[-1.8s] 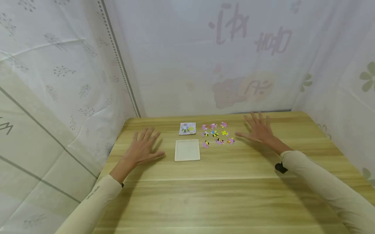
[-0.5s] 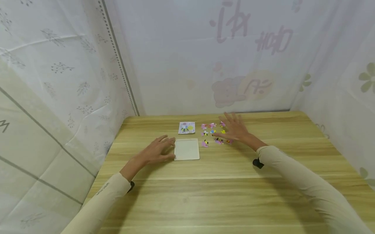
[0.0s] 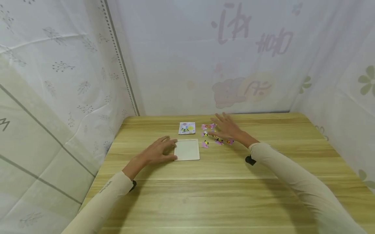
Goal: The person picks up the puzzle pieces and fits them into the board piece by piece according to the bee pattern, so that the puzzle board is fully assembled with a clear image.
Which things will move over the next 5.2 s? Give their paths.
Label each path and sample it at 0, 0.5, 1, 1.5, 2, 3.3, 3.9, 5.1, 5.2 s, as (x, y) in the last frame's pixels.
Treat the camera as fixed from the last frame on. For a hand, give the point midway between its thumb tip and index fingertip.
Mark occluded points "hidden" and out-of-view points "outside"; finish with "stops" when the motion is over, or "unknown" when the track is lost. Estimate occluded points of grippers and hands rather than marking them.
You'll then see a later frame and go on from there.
pink corner puzzle piece with red flower: (204, 127) (204, 127) (204, 127) (202, 128) (197, 133) (181, 143) stops
right hand: (207, 126) (202, 126) (200, 127) (199, 128) (194, 133) (178, 144) (176, 144) (197, 130) (199, 129)

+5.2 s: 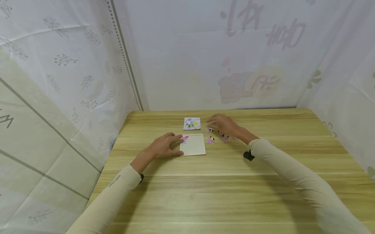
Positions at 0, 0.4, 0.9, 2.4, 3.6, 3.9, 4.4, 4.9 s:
pink and white edge puzzle piece: (218, 121) (218, 121) (217, 122) (202, 130) (190, 138) stops
right hand: (204, 125) (211, 121) (214, 121) (200, 130) (188, 140) (188, 140) (188, 140) (198, 135)

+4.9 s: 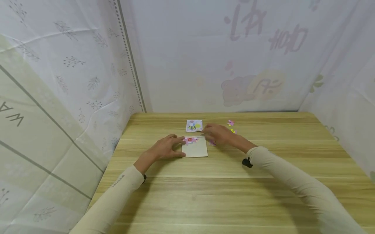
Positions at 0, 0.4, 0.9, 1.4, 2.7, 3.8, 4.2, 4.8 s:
pink corner puzzle piece with yellow tab: (230, 123) (230, 123) (230, 123) (230, 123) (222, 127) (207, 136) (203, 138) (200, 140)
right hand: (200, 137) (209, 131) (218, 126) (226, 123) (218, 128) (204, 137) (199, 139) (197, 142)

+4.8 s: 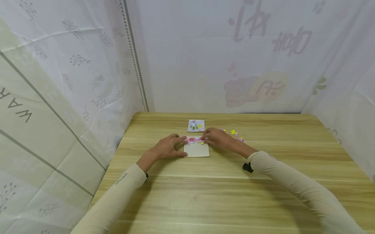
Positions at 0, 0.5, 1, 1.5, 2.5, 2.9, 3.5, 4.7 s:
puzzle piece with white wing and bee stripes: hidden hidden hidden hidden (214, 132) (211, 134) (199, 140) (189, 146)
right hand: (199, 142) (199, 142) (199, 142) (199, 141) (210, 134) (207, 135) (195, 142) (184, 148)

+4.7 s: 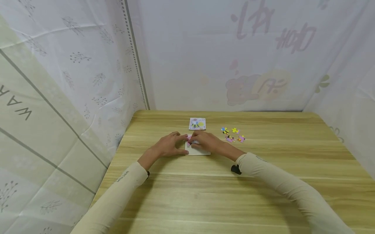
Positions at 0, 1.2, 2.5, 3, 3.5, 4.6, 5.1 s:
blue, yellow and black puzzle piece: (225, 131) hidden (225, 131) (223, 131) (218, 134) (202, 142) (198, 145)
right hand: (186, 146) (202, 138) (222, 130) (220, 131) (215, 135) (199, 142) (195, 145)

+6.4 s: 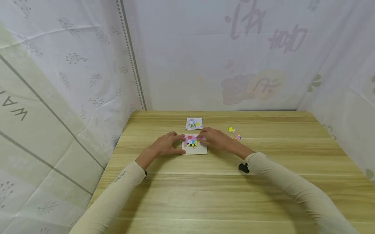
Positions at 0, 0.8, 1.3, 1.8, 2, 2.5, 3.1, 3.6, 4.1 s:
yellow puzzle piece: (231, 129) (231, 129) (231, 129) (228, 129) (226, 131) (216, 134) (207, 139) (200, 143) (199, 143)
right hand: (195, 142) (215, 132) (227, 130) (225, 130) (223, 131) (214, 135) (205, 140) (199, 143) (196, 145)

